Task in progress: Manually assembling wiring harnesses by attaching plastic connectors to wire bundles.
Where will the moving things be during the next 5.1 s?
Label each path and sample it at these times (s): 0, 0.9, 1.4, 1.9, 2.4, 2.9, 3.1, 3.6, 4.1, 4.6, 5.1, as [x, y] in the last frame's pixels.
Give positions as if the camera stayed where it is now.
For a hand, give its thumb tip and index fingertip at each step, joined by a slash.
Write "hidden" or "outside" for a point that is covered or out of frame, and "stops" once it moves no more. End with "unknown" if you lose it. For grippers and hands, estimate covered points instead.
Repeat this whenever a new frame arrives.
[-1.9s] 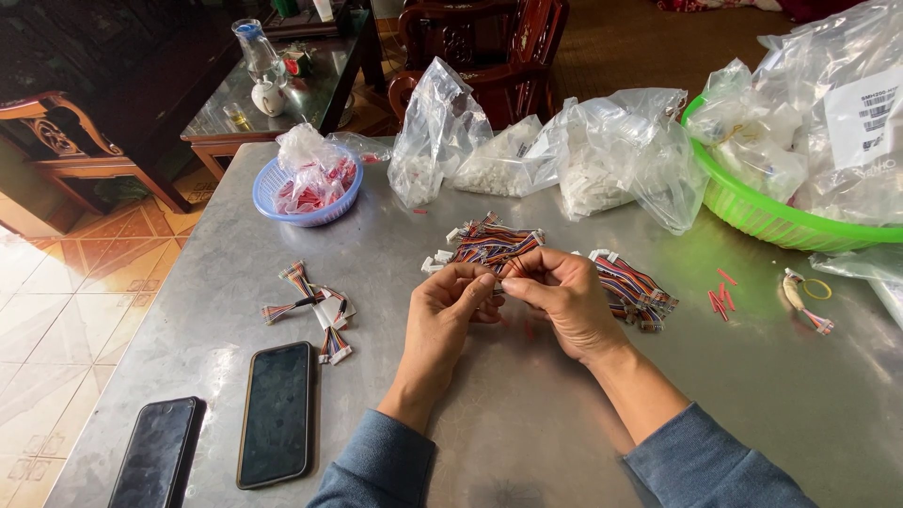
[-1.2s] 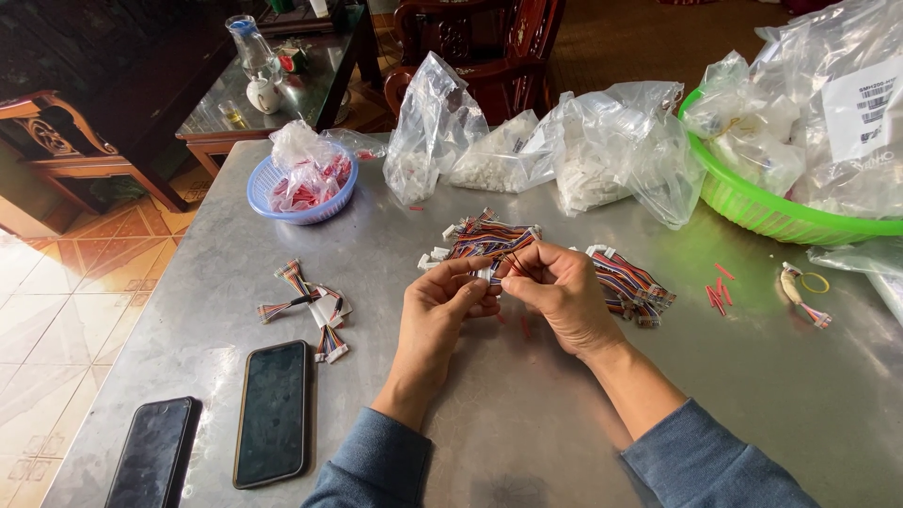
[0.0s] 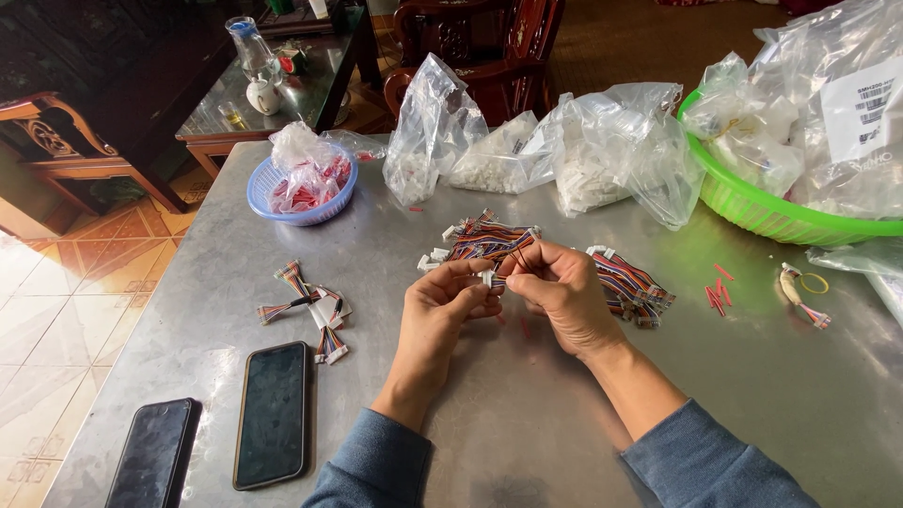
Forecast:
multicolored wire bundle: [512, 262] [507, 268] [506, 269] [511, 263] [509, 265] [506, 267] [506, 270] [508, 266] [505, 270] [503, 271] [500, 277]

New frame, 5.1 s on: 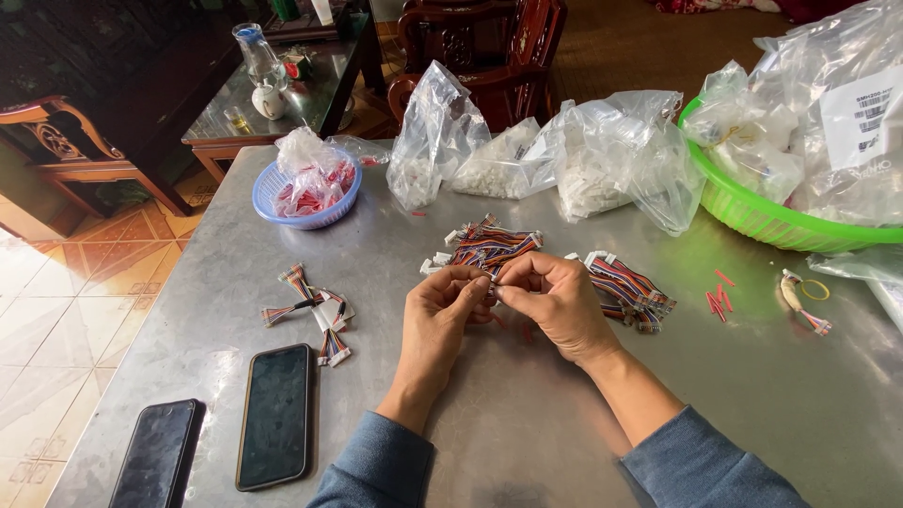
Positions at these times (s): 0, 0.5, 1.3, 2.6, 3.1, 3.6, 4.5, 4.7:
multicolored wire bundle: [502, 281] [503, 280] [498, 286] [478, 270] [478, 270] hidden hidden hidden
multicolored wire bundle: hidden hidden hidden hidden [536, 262] [516, 273] [518, 284] [508, 275]
left hand: [490, 279]/[491, 276] [486, 287]/[494, 272] [481, 291]/[493, 272] [465, 309]/[471, 299] [466, 294]/[473, 284] [505, 310]/[513, 301] [519, 316]/[518, 312] [513, 301]/[513, 302]
right hand: [496, 293]/[499, 287] [508, 284]/[511, 286] [503, 285]/[507, 287] [533, 257]/[515, 249] [523, 280]/[525, 283] [498, 296]/[503, 301] [532, 257]/[530, 272] [517, 268]/[512, 278]

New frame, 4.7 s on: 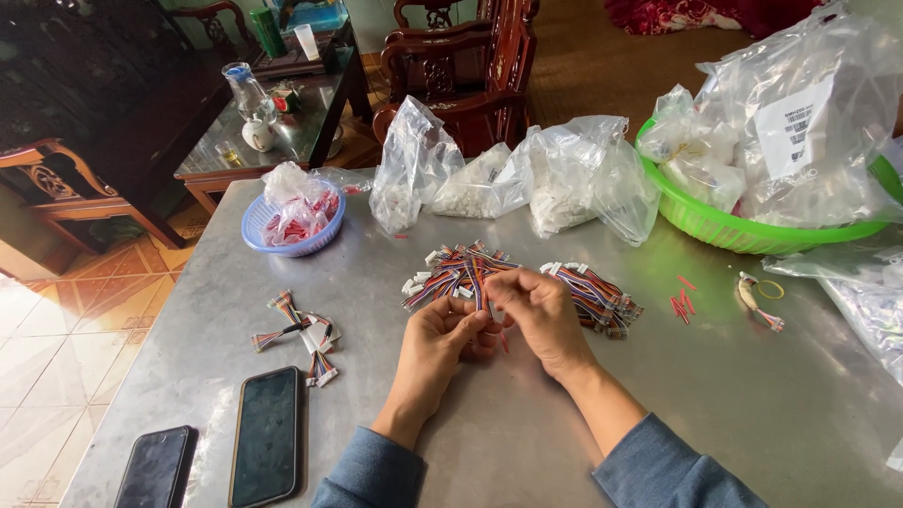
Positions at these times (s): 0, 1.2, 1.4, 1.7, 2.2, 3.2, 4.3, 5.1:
multicolored wire bundle: [480, 289] [515, 288] [514, 274] [508, 282] [489, 291] stops
left hand: [486, 313]/[487, 314] [468, 323]/[472, 315] [469, 321]/[468, 314] [468, 303]/[467, 294] [466, 303]/[466, 293] [462, 301]/[467, 279] [464, 294]/[467, 288] [467, 307]/[471, 281]
right hand: [487, 282]/[484, 291] [500, 274]/[499, 274] [497, 281]/[497, 281] [492, 296]/[493, 293] [476, 302]/[484, 302] [474, 308]/[474, 306] [477, 307]/[476, 302] [482, 306]/[486, 304]

